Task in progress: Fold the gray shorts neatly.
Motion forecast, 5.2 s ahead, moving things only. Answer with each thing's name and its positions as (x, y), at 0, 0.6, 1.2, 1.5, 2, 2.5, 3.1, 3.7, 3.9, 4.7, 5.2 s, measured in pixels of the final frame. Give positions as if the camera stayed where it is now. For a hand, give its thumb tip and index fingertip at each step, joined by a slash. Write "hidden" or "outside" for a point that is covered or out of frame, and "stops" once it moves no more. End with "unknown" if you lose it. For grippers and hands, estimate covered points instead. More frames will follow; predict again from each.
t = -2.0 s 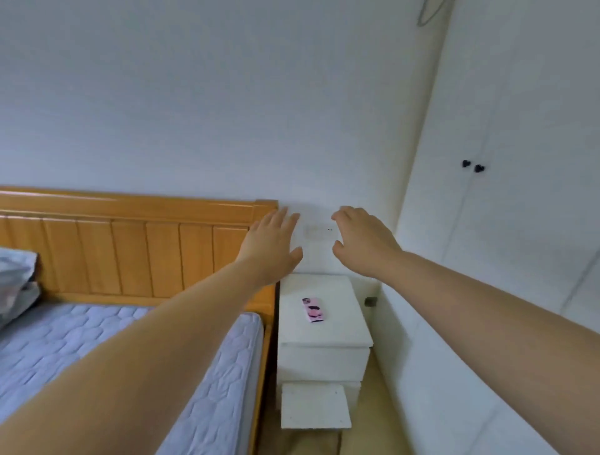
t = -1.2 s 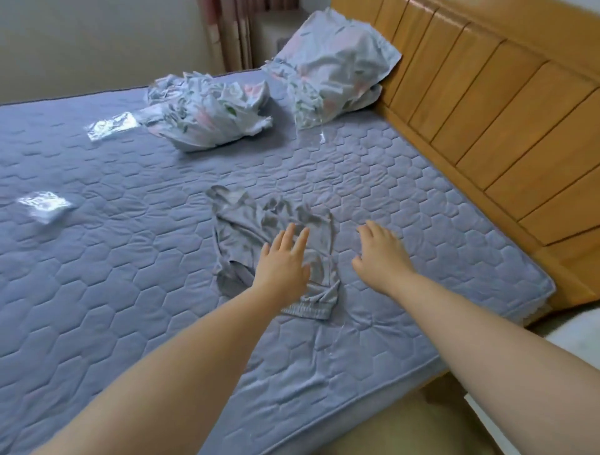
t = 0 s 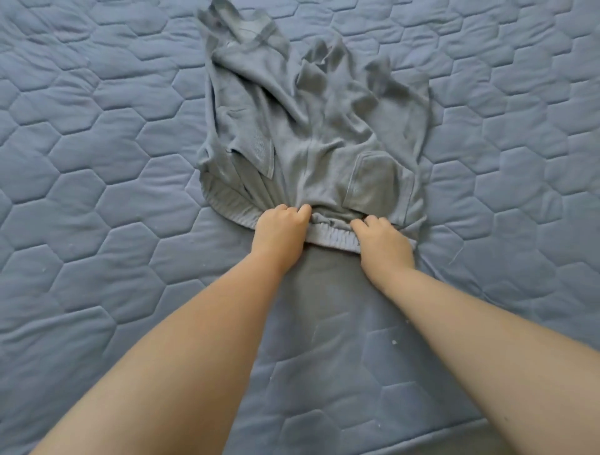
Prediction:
left hand: (284, 240)/(296, 227) (376, 236)/(360, 181) unknown
right hand: (373, 238)/(357, 222) (482, 209)/(474, 206) unknown

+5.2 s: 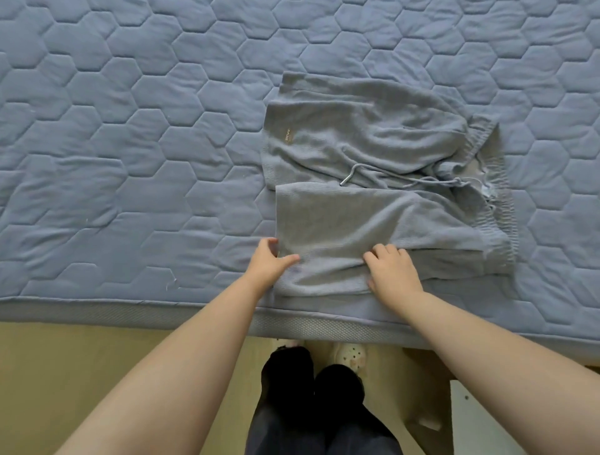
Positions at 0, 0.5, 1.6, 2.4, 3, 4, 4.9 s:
gray shorts: (386, 186) (379, 193) (371, 202) (385, 207) (379, 206) (376, 208) (382, 195)
left hand: (299, 253)/(277, 240) (266, 294)/(268, 289) (381, 301)/(393, 287) (387, 280)/(389, 280) (290, 206)/(284, 210) (379, 136)/(390, 110) (364, 113)/(364, 91)
right hand: (381, 285)/(376, 270) (381, 304)/(373, 285) (486, 252)/(481, 262) (466, 275)/(466, 246) (382, 251)/(389, 241) (461, 139)/(478, 154) (454, 127)/(453, 104)

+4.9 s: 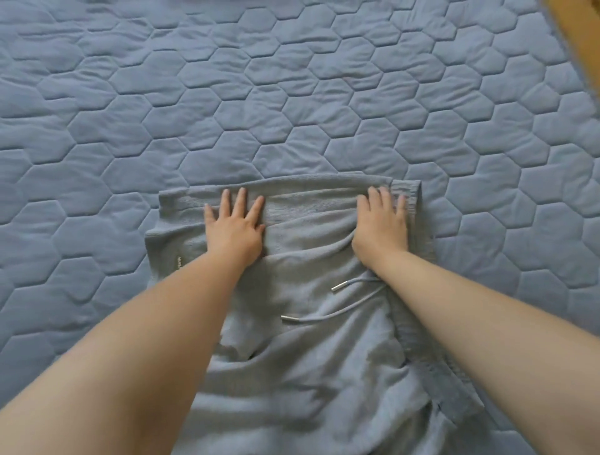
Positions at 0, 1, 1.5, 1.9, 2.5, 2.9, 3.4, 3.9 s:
gray shorts: (305, 314) (289, 308) (292, 310) (303, 325) (296, 322) (304, 326) (306, 346) (315, 379)
left hand: (264, 219)/(261, 192) (216, 175)/(202, 159) (190, 186)/(193, 145) (269, 263)/(264, 230) outside outside outside outside
right hand: (367, 220)/(362, 191) (320, 153)/(322, 150) (334, 170)/(332, 137) (375, 230)/(390, 198) (417, 439)/(422, 434) outside outside outside

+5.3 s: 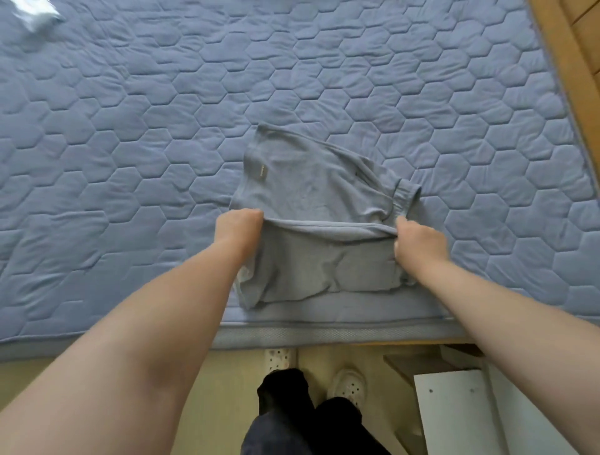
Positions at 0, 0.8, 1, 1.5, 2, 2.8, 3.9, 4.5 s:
gray shorts: (323, 223) (328, 198) (325, 196) (309, 197) (301, 212) (306, 202) (290, 200) (292, 200)
left hand: (248, 222)/(253, 219) (252, 199)/(232, 183) (259, 211)/(253, 208) (224, 222)/(215, 237) (235, 245)/(236, 242) (233, 225)/(231, 224) (350, 218)/(352, 191) (363, 225)/(358, 198)
right hand: (406, 234)/(402, 230) (339, 206)/(345, 190) (309, 225)/(311, 200) (286, 204)/(283, 196) (265, 149)/(268, 151) (269, 133)/(277, 130) (387, 199)/(390, 194) (375, 203)/(378, 206)

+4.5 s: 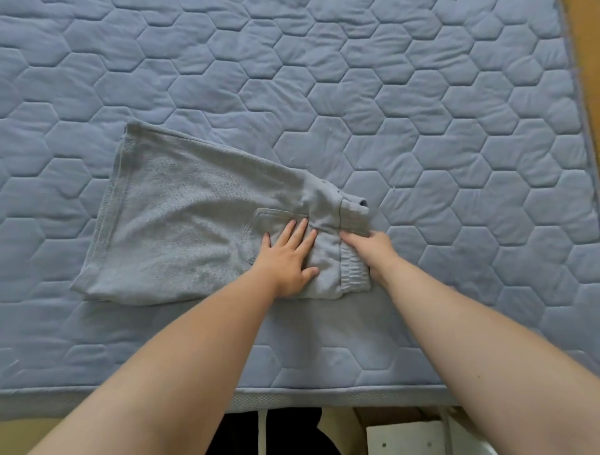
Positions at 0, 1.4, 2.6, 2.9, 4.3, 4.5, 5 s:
gray shorts: (225, 223) (241, 223) (238, 236) (238, 239) (254, 250) (239, 271) (203, 277)
left hand: (317, 262)/(314, 224) (273, 255)/(268, 235) (185, 208)/(225, 221) (224, 243)/(226, 224) (235, 299)/(239, 298) (212, 322)/(215, 323) (132, 278)/(96, 280)
right hand: (336, 233)/(340, 234) (350, 233)/(343, 240) (228, 237)/(244, 230) (252, 258)/(260, 243) (269, 297)/(279, 304) (252, 330)/(257, 337) (241, 230)/(289, 205)

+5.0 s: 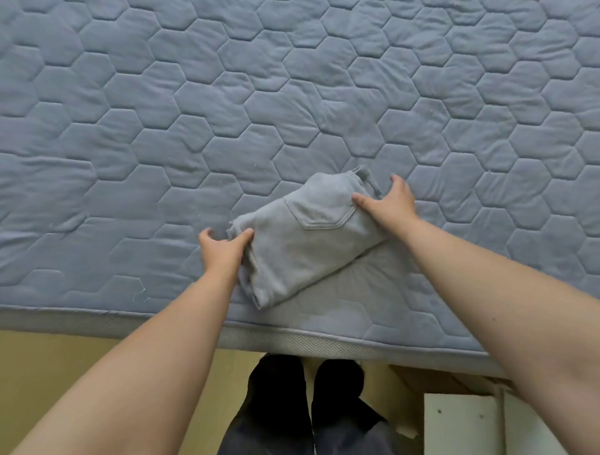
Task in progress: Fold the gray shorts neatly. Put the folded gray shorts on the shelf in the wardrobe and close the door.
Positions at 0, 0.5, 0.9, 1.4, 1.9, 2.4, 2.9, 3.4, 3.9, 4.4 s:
gray shorts: (309, 235) (305, 253) (203, 385) outside hidden hidden hidden hidden hidden hidden
left hand: (250, 228)/(212, 228) (277, 266)/(269, 271) (169, 423)/(164, 425) outside unknown
right hand: (351, 195)/(390, 177) (326, 223)/(339, 219) (213, 351)/(224, 319) outside unknown

